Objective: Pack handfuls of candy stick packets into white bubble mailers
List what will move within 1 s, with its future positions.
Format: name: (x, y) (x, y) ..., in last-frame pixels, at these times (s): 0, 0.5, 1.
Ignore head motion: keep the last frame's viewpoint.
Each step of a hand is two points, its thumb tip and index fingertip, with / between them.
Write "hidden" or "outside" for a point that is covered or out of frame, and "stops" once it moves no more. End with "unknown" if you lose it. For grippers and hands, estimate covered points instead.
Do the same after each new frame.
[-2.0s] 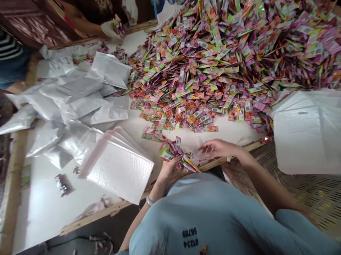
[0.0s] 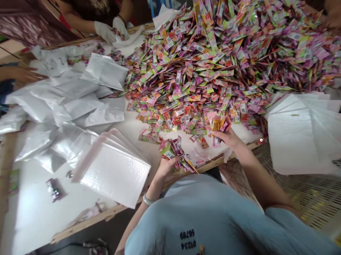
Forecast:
bunch of colorful candy stick packets: (176, 154) (183, 163) (186, 162)
right hand: (208, 135)/(209, 130) (185, 187)/(183, 178) (185, 180)/(181, 174)

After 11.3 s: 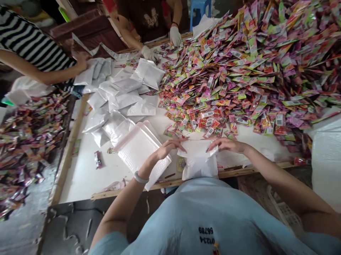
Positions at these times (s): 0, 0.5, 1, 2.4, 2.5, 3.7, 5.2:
white bubble mailer: (200, 158) (197, 158) (102, 113) stops
bunch of colorful candy stick packets: hidden hidden hidden (195, 145) (196, 145) (201, 156) (205, 146)
left hand: (182, 145)/(186, 151) (181, 143)/(178, 149) (188, 123)/(186, 113) (205, 147)/(202, 144) (206, 147)/(203, 144) (211, 152)/(210, 151) (212, 145)/(210, 143)
right hand: (215, 147)/(209, 152) (209, 141)/(212, 137) (208, 132)/(214, 120) (227, 146)/(231, 144) (224, 146)/(227, 143) (237, 145)/(243, 140) (221, 148)/(221, 145)

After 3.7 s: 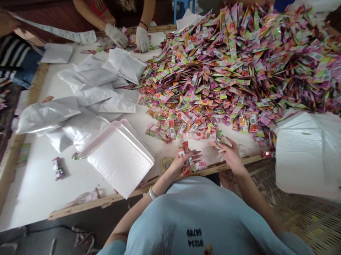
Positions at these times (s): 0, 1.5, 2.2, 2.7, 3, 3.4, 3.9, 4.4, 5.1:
bunch of colorful candy stick packets: (186, 157) (190, 148) (188, 151) (187, 154) (177, 165) (181, 158) (176, 164) (176, 160) (177, 160)
left hand: (195, 153)/(194, 152) (196, 146)/(194, 143) unknown
right hand: (219, 144)/(224, 139) (205, 149)/(205, 146) (216, 131)/(220, 131) (198, 157)/(199, 157) (192, 148)/(193, 143) (194, 155)/(192, 156) (205, 139)/(199, 131) (207, 135)/(205, 129) (206, 134)/(205, 126)

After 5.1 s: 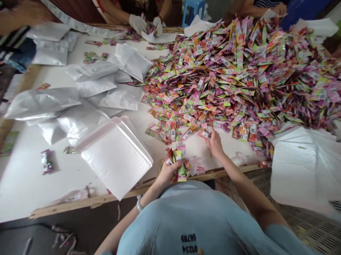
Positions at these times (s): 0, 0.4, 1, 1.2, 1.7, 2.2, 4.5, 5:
bunch of colorful candy stick packets: (178, 162) (190, 156) (185, 157) (183, 158) (181, 160) (180, 160) (180, 164) (184, 167)
left hand: (185, 160)/(182, 154) (200, 155)/(195, 148) (190, 153)/(186, 146) (188, 155)/(183, 147) (184, 157)/(180, 150) (184, 157)/(178, 149) (185, 162)/(181, 156) (184, 169)/(182, 162)
right hand: (207, 138)/(207, 130) (192, 161)/(189, 153) (226, 120)/(236, 117) (220, 128)/(226, 123) (225, 144)/(226, 140) (216, 131)/(220, 131) (220, 156)/(218, 152) (183, 177)/(177, 163)

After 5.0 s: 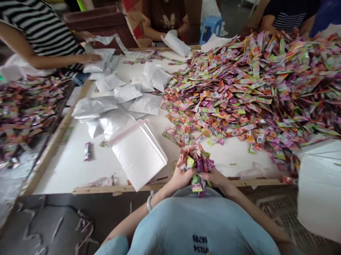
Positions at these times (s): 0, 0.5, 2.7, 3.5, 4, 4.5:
bunch of colorful candy stick packets: (196, 166) (190, 181) (194, 147) (190, 143) (187, 147) (188, 169)
white bubble mailer: (138, 155) (138, 155) (178, 178) (182, 179) (189, 179) (193, 174)
left hand: (195, 168)/(194, 161) (190, 181)/(189, 175) (171, 147)/(184, 150) (188, 160)/(187, 157) (190, 176)/(186, 174) (180, 200)/(173, 149)
right hand: (194, 175)/(189, 163) (185, 191)/(179, 184) (188, 160)/(190, 142) (190, 168)/(184, 156) (195, 157)/(198, 160) (218, 176)/(219, 181)

